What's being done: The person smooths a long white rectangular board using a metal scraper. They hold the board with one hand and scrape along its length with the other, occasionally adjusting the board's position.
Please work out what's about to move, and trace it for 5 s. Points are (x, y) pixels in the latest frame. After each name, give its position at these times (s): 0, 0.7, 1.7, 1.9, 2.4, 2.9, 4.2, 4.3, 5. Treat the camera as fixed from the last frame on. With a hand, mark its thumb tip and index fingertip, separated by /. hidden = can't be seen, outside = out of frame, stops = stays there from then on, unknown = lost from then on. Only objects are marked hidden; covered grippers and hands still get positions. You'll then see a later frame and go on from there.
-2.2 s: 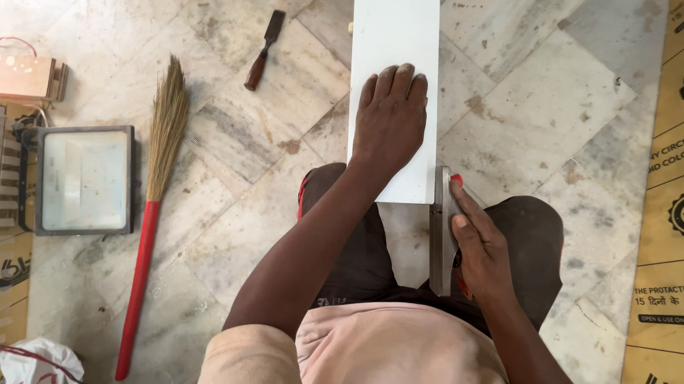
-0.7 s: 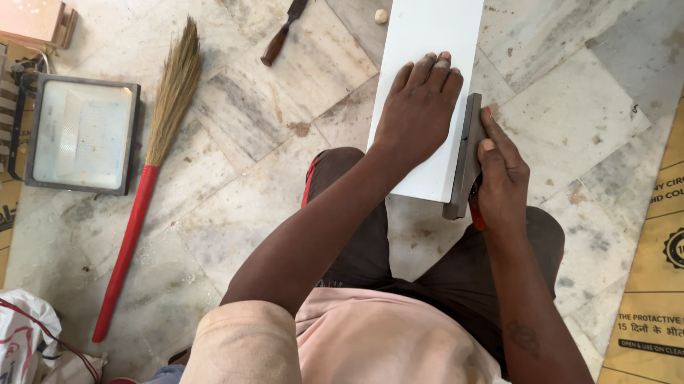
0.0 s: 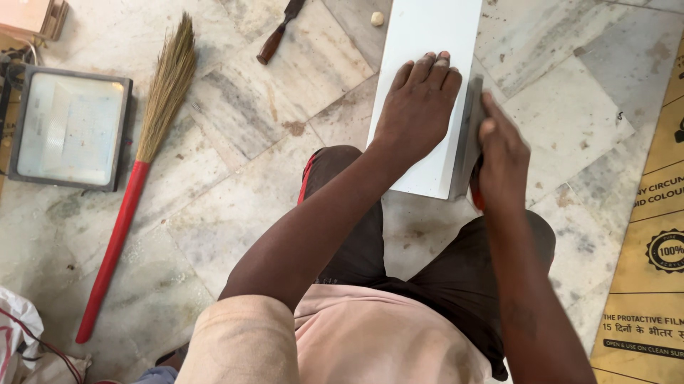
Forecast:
metal hand plane with red handle: (468, 139) (454, 215) (455, 226) (470, 140) (492, 13) (468, 153) (459, 220) (460, 213) (461, 196)
left hand: (444, 93)/(450, 70) (443, 92)/(450, 74) (446, 91)/(451, 73) (446, 91)/(451, 72) (444, 90)/(451, 71) (442, 91)/(443, 53) stops
right hand: (488, 125)/(487, 103) (477, 195)/(480, 166) (477, 203)/(484, 175) (488, 127)/(489, 106) outside (484, 136)/(487, 113) (478, 209)/(481, 180) (479, 206)/(482, 179) (481, 191)/(482, 161)

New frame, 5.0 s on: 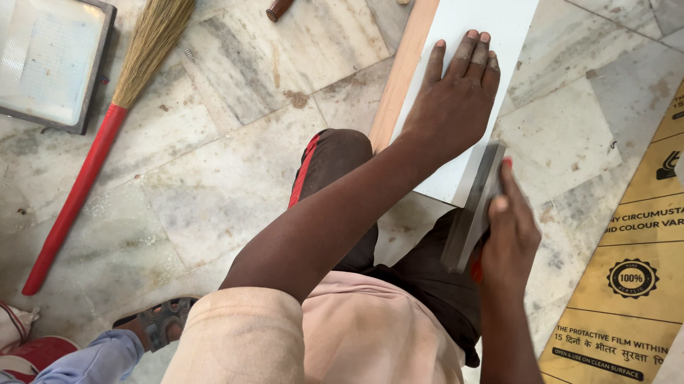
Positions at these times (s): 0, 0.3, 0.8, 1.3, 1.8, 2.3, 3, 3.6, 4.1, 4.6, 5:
metal hand plane with red handle: (476, 209) (465, 241) (477, 206) (492, 165) (474, 207) (527, 68) (496, 187) (495, 211) (467, 237) (471, 207) (467, 216)
left hand: (480, 92)/(487, 53) (480, 91)/(487, 53) (482, 91)/(488, 52) (482, 93)/(489, 53) (477, 92)/(489, 53) (475, 94)/(489, 55) (462, 192)/(469, 202) (488, 172)/(484, 173) (487, 146)/(498, 106) (469, 144)/(486, 103) (466, 140)/(487, 102)
right hand: (499, 209)/(503, 177) (493, 226)/(499, 194) (504, 192)/(509, 165) (518, 152)/(523, 125) (502, 186)/(506, 158) (556, 46)/(550, 22) (522, 177)/(515, 156) (526, 200)/(514, 178) (492, 235)/(488, 206) (498, 200)/(496, 173) (496, 206)/(499, 181)

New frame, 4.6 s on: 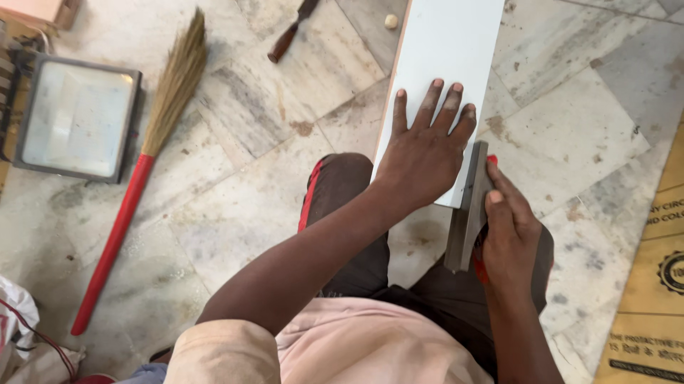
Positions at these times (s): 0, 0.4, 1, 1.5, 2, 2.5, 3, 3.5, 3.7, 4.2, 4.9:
metal hand plane with red handle: (469, 207) (465, 216) (471, 193) (471, 190) (479, 169) (468, 213) (512, 39) (476, 190) (502, 86) (538, 133) (483, 224)
left hand: (455, 145)/(466, 104) (453, 142)/(467, 103) (451, 143)/(467, 103) (452, 142)/(467, 103) (451, 141)/(469, 103) (457, 135)/(461, 93) (456, 133)/(464, 90) (454, 136)/(463, 91) (453, 134)/(461, 90) (461, 134)/(462, 95) (462, 166)/(477, 161)
right hand: (493, 196)/(489, 171) (491, 203)/(492, 178) (496, 185)/(494, 161) (498, 184)/(495, 159) (507, 145)/(505, 126) (495, 191)/(496, 167) (537, 16)/(529, 1) (502, 173)/(503, 152) (527, 67)/(521, 47) (584, 111)/(556, 84) (508, 212)/(496, 186)

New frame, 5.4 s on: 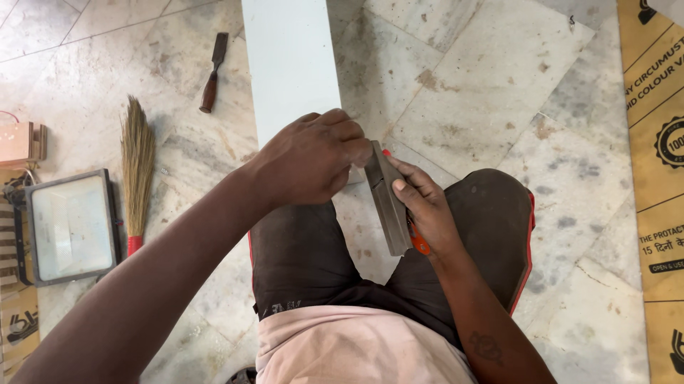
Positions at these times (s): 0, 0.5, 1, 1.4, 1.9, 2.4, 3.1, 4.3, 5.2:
metal hand plane with red handle: (388, 198) (389, 200) (384, 199) (386, 198) (363, 192) (360, 194) (359, 196) outside outside
left hand: (341, 172)/(358, 162) (349, 186)/(358, 178) (347, 174)/(345, 143) (345, 183)/(350, 174) (326, 108)/(322, 77) (315, 111)/(317, 76) (315, 108)/(317, 78) (308, 105)/(305, 76) (312, 92)/(291, 51)
right hand: (396, 182)/(388, 161) (394, 186)/(387, 164) (395, 187)/(387, 163) (397, 187)/(390, 161) (377, 179)/(369, 154) (368, 173)/(370, 151) (365, 170)/(368, 148) outside outside

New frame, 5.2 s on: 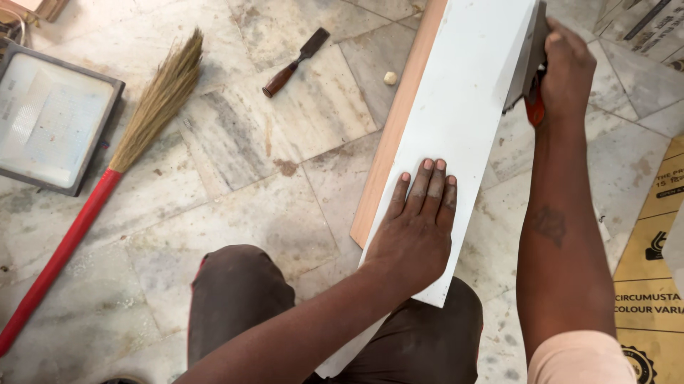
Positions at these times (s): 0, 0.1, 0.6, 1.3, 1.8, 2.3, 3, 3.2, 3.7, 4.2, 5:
metal hand plane with red handle: (528, 60) (530, 56) (473, 259) (543, 39) (643, 248) outside (498, 208) (497, 183) (487, 202) (458, 283) (474, 248)
left hand: (443, 227)/(446, 178) (445, 226)/(448, 177) (444, 224)/(450, 175) (445, 222)/(450, 175) (501, 298)/(517, 219) (571, 281)/(634, 295) (451, 227)/(458, 187) (450, 226)/(457, 186) (442, 223)/(455, 184) stops
right hand: (555, 39)/(549, 21) (557, 33)/(550, 14) (501, 240)/(501, 211) (573, 11)/outside (633, 281)/outside outside/(650, 331) (525, 197)/(513, 169) (526, 171)/(517, 146) (507, 190)/(507, 164) (477, 279)/(480, 249) (491, 242)/(494, 211)

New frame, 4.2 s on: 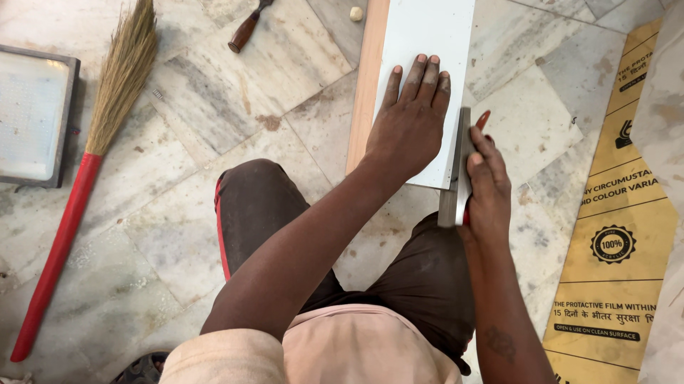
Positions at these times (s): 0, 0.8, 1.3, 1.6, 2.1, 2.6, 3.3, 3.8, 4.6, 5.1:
metal hand plane with red handle: (457, 167) (467, 129) (456, 166) (460, 156) (458, 165) (457, 165) (458, 170) (466, 226) (473, 244) (476, 311)
left hand: (435, 110)/(440, 71) (436, 111)/(441, 72) (434, 109)/(439, 71) (433, 111)/(440, 71) (434, 110)/(439, 72) (433, 111)/(439, 72) (433, 111)/(440, 73) (458, 133)/(449, 89) (430, 190)/(447, 149) (461, 331)/(501, 267)
right hand: (474, 156)/(472, 133) (482, 115)/(480, 91) (477, 152)/(473, 128) (479, 144)/(475, 121) (476, 155)/(473, 131) (476, 152)/(472, 128) (476, 155)/(470, 133) (489, 215)/(483, 189) (498, 235)/(487, 210) (481, 273)/(461, 264)

